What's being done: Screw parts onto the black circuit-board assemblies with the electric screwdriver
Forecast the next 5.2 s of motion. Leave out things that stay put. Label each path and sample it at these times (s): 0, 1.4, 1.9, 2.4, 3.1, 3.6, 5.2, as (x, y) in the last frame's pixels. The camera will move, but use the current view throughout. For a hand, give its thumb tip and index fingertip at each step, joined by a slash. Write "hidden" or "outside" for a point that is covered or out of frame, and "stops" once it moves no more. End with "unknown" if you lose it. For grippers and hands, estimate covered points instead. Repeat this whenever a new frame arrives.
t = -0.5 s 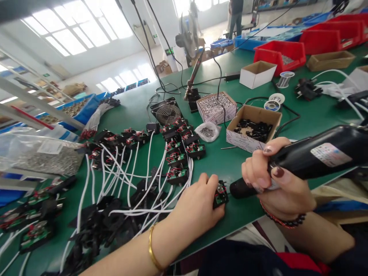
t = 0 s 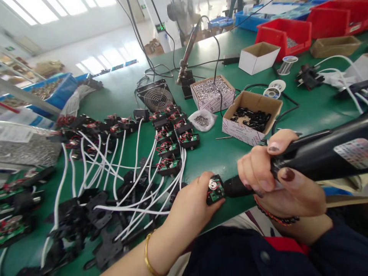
black electric screwdriver: (308, 159) hidden hidden (261, 162) (332, 148) (319, 153) hidden
black circuit-board assembly with white cable: (215, 189) (111, 221) hidden hidden hidden hidden hidden
black circuit-board assembly with white cable: (189, 140) (189, 140) (189, 140) (189, 140) (220, 183) (222, 186) (49, 160)
left hand: (218, 201)/(214, 182) (147, 222)/(121, 189) unknown

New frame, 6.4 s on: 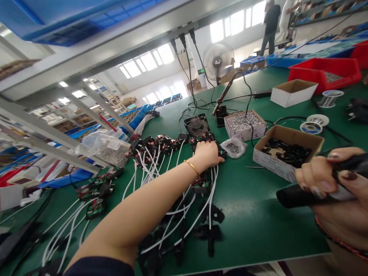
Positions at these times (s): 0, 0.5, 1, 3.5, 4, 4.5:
black electric screwdriver: (328, 186) outside (366, 192) (319, 187) (348, 176) outside
black circuit-board assembly with white cable: (221, 153) (257, 207) (257, 213) hidden hidden hidden
black circuit-board assembly with white cable: hidden (228, 144) (228, 144) (214, 143) (223, 138) (263, 199)
left hand: (223, 160)/(214, 150) (252, 218)/(254, 202) (263, 228)/(258, 205) (218, 149)/(212, 143) (230, 148)/(218, 135) (264, 217)/(258, 193)
right hand: (336, 169)/(339, 162) (356, 191)/(354, 181) (333, 198)/(337, 189) (338, 165)/(343, 157) (352, 165)/(356, 157) outside

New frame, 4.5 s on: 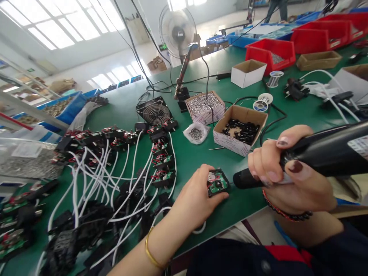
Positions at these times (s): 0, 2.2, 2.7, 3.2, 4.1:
black electric screwdriver: (311, 156) hidden hidden (256, 159) (286, 138)
black circuit-board assembly with white cable: (217, 182) hidden (74, 136) hidden hidden
black circuit-board assembly with white cable: (170, 125) (170, 125) (170, 125) (169, 127) (192, 145)

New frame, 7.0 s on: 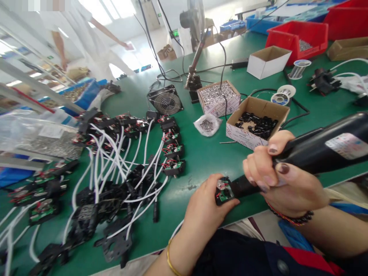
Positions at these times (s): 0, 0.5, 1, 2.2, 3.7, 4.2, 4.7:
black electric screwdriver: (308, 156) (277, 138) (261, 129) (266, 186) (242, 192) hidden hidden
black circuit-board assembly with white cable: (224, 190) outside hidden hidden hidden hidden hidden
black circuit-board assembly with white cable: (174, 166) (174, 166) (174, 166) (194, 204) (206, 211) (75, 182) (84, 143)
left hand: (235, 205)/(225, 183) outside unknown

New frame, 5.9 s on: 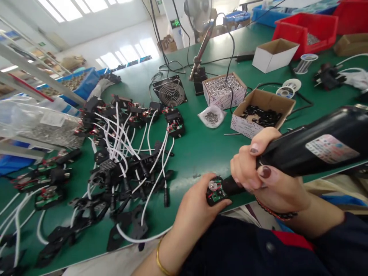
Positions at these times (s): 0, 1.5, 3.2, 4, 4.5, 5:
black electric screwdriver: (299, 152) (276, 161) (271, 150) (320, 138) (303, 144) (296, 145)
black circuit-board assembly with white cable: (176, 129) (176, 129) (174, 129) (217, 185) (220, 187) (220, 188)
left hand: (225, 201)/(219, 180) (224, 202)/(220, 181) (172, 131)/(168, 125) (216, 197)/(219, 179) (227, 196)/(221, 177) (228, 197)/(221, 178)
right hand: (258, 169)/(263, 156) (261, 173)/(272, 165) (285, 126)/(284, 120) (282, 153)/(283, 144) (265, 158)/(270, 149) (257, 159)/(272, 157)

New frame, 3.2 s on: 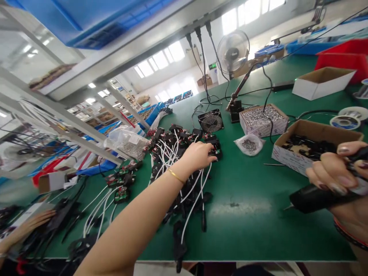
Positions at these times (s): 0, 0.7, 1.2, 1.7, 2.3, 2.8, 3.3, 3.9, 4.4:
black electric screwdriver: (333, 190) outside outside (366, 190) (362, 192) (336, 195) (318, 197) (362, 176) outside
black circuit-board assembly with white cable: (214, 152) (260, 219) (263, 223) (264, 224) (264, 224) (212, 168) (179, 133) hidden hidden
black circuit-board assembly with white cable: (212, 140) (212, 140) (212, 140) (212, 140) (212, 140) (212, 140) (212, 140) (232, 167) (259, 215)
left hand: (212, 154)/(209, 148) (260, 235)/(262, 212) (273, 238)/(264, 211) (274, 240)/(264, 212) (279, 238)/(266, 213) unknown
right hand: (349, 165)/(346, 157) (346, 196)/(347, 186) (324, 198)/(331, 189) (314, 197)/(335, 198) (318, 201)/(332, 199) unknown

